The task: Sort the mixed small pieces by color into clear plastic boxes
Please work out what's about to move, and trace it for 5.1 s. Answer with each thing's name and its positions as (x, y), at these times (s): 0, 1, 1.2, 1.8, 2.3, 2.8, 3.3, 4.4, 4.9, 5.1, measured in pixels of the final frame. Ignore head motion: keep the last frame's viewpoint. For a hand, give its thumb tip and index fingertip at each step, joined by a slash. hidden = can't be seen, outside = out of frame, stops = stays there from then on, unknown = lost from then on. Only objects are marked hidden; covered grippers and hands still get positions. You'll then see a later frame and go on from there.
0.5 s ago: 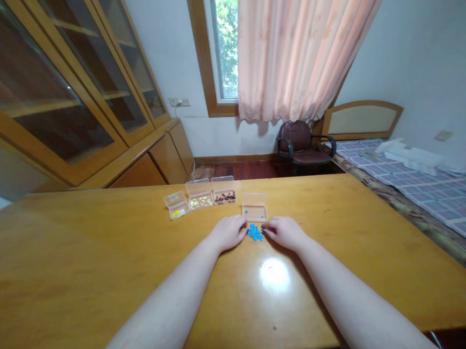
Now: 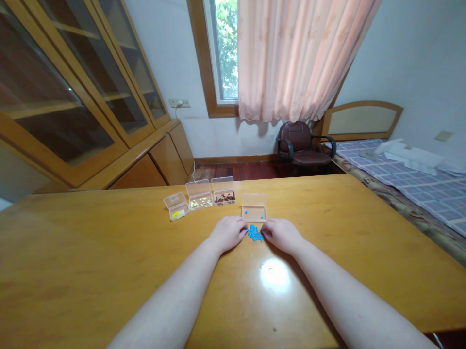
small blue piece: (262, 228) (255, 211) stops
left hand: (246, 231)/(247, 231) (245, 231)/(246, 229) (245, 233)/(244, 230) (246, 229)/(244, 229) (247, 224)/(246, 225) (246, 220)/(249, 222) (245, 222)/(250, 212) (246, 230)/(250, 228) stops
right hand: (265, 231)/(265, 235) (259, 232)/(254, 229) (261, 230)/(256, 227) (261, 230)/(255, 228) (261, 230)/(260, 232) (262, 229)/(262, 232) (261, 228)/(261, 231) (260, 233)/(259, 236) (262, 225)/(258, 224) (259, 231)/(253, 229)

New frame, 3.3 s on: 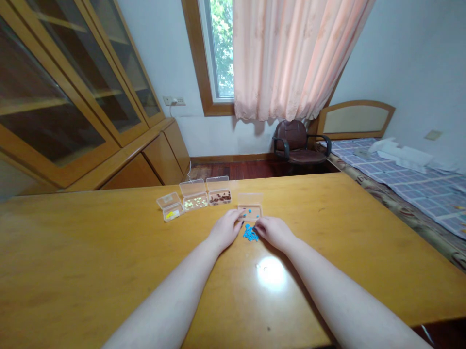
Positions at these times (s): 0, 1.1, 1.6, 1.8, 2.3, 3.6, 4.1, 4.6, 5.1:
left hand: (240, 221)/(245, 212) (242, 229)/(246, 228) (242, 229)/(243, 229) (242, 227)/(243, 228) (245, 228)/(243, 229) (238, 214)/(241, 213) (244, 226)/(249, 224) (247, 232)/(250, 232) (243, 229)/(246, 229)
right hand: (256, 227)/(257, 230) (256, 232)/(254, 235) (258, 224)/(253, 224) (254, 230)/(249, 229) (256, 230)/(255, 233) (251, 233)/(245, 229) (253, 234)/(252, 233) (256, 232)/(252, 232) (258, 221)/(256, 221)

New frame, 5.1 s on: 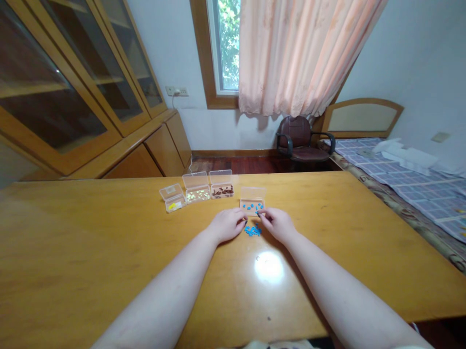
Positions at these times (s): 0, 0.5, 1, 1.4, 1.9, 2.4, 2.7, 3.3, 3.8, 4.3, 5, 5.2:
left hand: (244, 223)/(247, 223) (242, 229)/(247, 228) (243, 228)/(245, 228) (244, 228)/(248, 228) (244, 223)/(245, 225) (244, 215)/(246, 215) (244, 213)/(244, 213) (243, 229)/(251, 230) (241, 228)/(251, 227) (245, 225)/(249, 224) (246, 214)/(247, 214) (243, 212)/(245, 210)
right hand: (260, 216)/(257, 216) (261, 224)/(257, 223) (259, 224)/(259, 227) (259, 226)/(259, 230) (258, 222)/(260, 225) (258, 220)/(255, 221) (253, 228)/(250, 229) (257, 225)/(253, 226) stops

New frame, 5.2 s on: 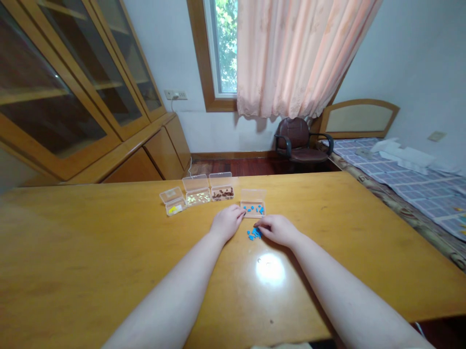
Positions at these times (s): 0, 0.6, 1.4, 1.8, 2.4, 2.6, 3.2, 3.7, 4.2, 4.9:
left hand: (243, 214)/(246, 212) (245, 233)/(251, 233) (243, 229)/(247, 229) (243, 226)/(247, 226) (239, 218)/(241, 216) (237, 222)/(240, 220) (238, 221)/(238, 222) (246, 216)/(245, 216) (245, 214)/(246, 213) (245, 221)/(248, 222)
right hand: (260, 228)/(255, 228) (259, 231)/(256, 233) (257, 232)/(253, 233) (257, 230)/(256, 233) (266, 213)/(263, 210) (265, 216)/(261, 215) (264, 218)/(259, 217) (260, 220)/(256, 219) (250, 229)/(249, 229) (254, 220)/(253, 221)

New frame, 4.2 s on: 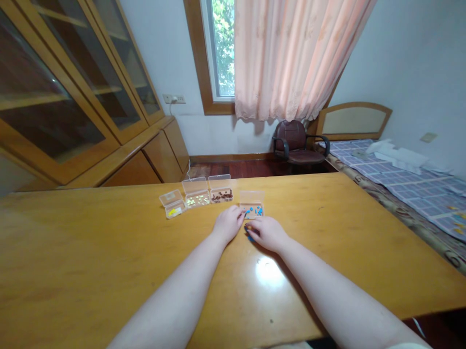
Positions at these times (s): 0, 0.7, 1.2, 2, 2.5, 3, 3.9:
left hand: (244, 215)/(245, 214) (244, 222)/(247, 224) (247, 232)/(253, 230) (246, 226)/(246, 228) stops
right hand: (249, 230)/(248, 231) (253, 221)/(252, 223) (259, 225)/(257, 227) (252, 229)/(249, 231) (251, 231)/(248, 230) (251, 232)/(251, 234) (251, 232)/(247, 231)

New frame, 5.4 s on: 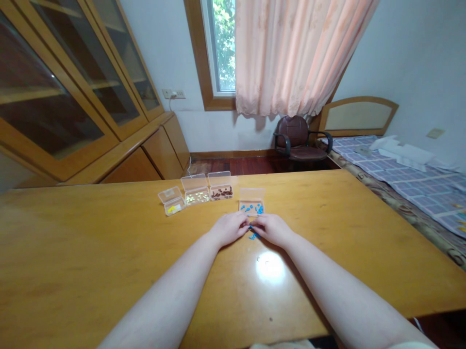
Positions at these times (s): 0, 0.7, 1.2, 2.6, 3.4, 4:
right hand: (252, 229)/(250, 228) (261, 232)/(265, 229) (257, 231)/(263, 230) (265, 212)/(263, 212) (257, 224)/(256, 226) (256, 225)/(254, 227)

